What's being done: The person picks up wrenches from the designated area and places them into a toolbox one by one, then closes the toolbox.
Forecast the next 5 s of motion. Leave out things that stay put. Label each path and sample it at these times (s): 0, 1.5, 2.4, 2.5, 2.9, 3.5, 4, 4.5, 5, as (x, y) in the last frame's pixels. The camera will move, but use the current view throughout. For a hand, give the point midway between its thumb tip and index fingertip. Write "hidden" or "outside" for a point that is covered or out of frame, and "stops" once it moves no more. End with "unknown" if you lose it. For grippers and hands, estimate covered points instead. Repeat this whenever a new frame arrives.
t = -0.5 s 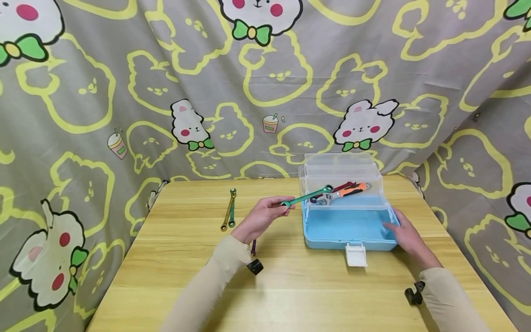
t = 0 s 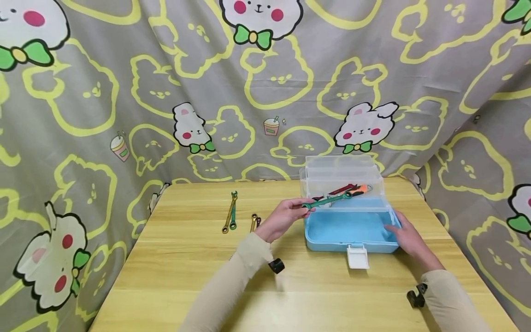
large green wrench: (329, 200) (345, 199) (354, 200) stops
left hand: (313, 207) (329, 203) (338, 209) (339, 209) (338, 206) (336, 204) (298, 205) (236, 216) (225, 227)

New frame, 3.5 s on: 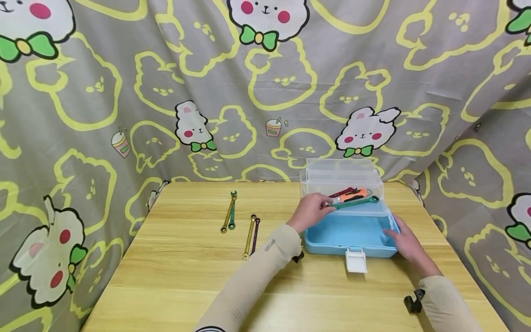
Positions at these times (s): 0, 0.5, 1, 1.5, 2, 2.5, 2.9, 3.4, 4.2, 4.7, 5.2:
gold wrench: (228, 214) (228, 214) (228, 214) (229, 212) (231, 211) (230, 210) (232, 211) (230, 211) (233, 201) (242, 203) (261, 203)
left hand: (336, 207) (299, 207) (236, 216) (224, 227) (223, 226) (223, 225) (223, 223) (223, 219) (223, 214) (231, 216) (250, 216)

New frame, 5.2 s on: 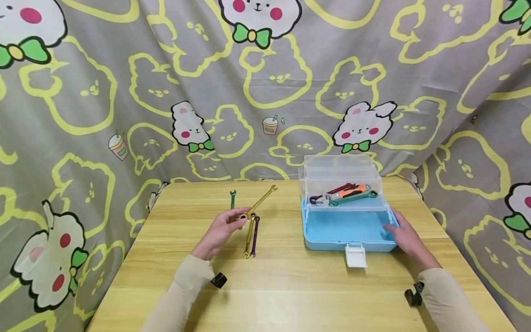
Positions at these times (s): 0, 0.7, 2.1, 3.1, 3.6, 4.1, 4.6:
gold wrench: (259, 202) (287, 201) (308, 196) (323, 190) (327, 189) stops
left hand: (248, 215) (276, 212) (304, 202) (315, 198) stops

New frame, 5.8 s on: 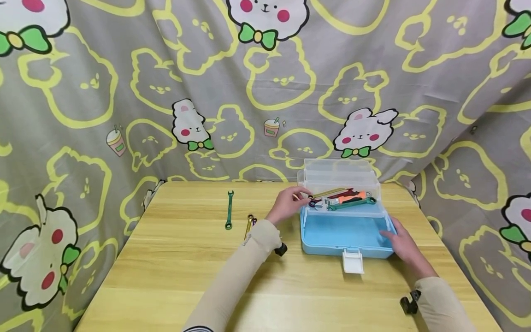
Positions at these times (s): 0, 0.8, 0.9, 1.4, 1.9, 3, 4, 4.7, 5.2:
purple wrench: (253, 234) (253, 234) (253, 234) (251, 239) (262, 236) (266, 232) (267, 226) (274, 207) (288, 202)
left hand: (311, 198) (255, 228) (255, 229) (253, 227) (249, 229) (251, 230) (253, 226) (257, 212) (271, 207)

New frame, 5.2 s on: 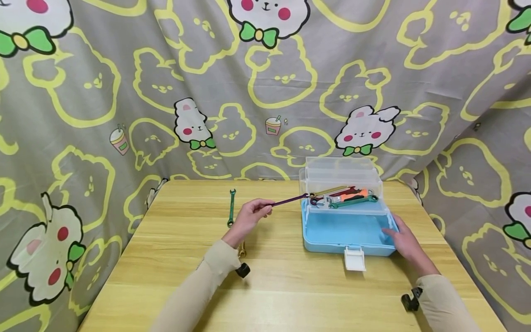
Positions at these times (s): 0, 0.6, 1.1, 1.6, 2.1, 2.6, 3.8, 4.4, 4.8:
purple wrench: (290, 200) (304, 193) (309, 192) (313, 190) (319, 189) (325, 188) stops
gold wrench: (242, 247) (242, 247) (242, 247) (242, 247) (242, 247) (242, 247) (242, 247) (242, 247) (252, 231)
left hand: (273, 206) (293, 196) (302, 193) (305, 193) (310, 192) (313, 190) (291, 193) (247, 241) (256, 251)

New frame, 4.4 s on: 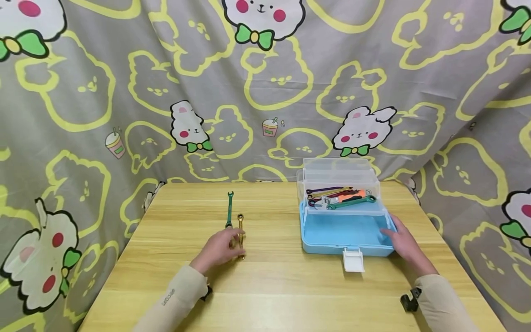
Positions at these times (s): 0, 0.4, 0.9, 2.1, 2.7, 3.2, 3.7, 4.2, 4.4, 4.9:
gold wrench: (241, 235) (247, 235) (252, 233) (254, 234) (256, 233) (254, 233) (258, 236) (257, 236) (256, 235) (254, 225)
left hand: (245, 244) (254, 253) (257, 253) (243, 246) (243, 243) (246, 242) (245, 237) (243, 235) (242, 234) (238, 225)

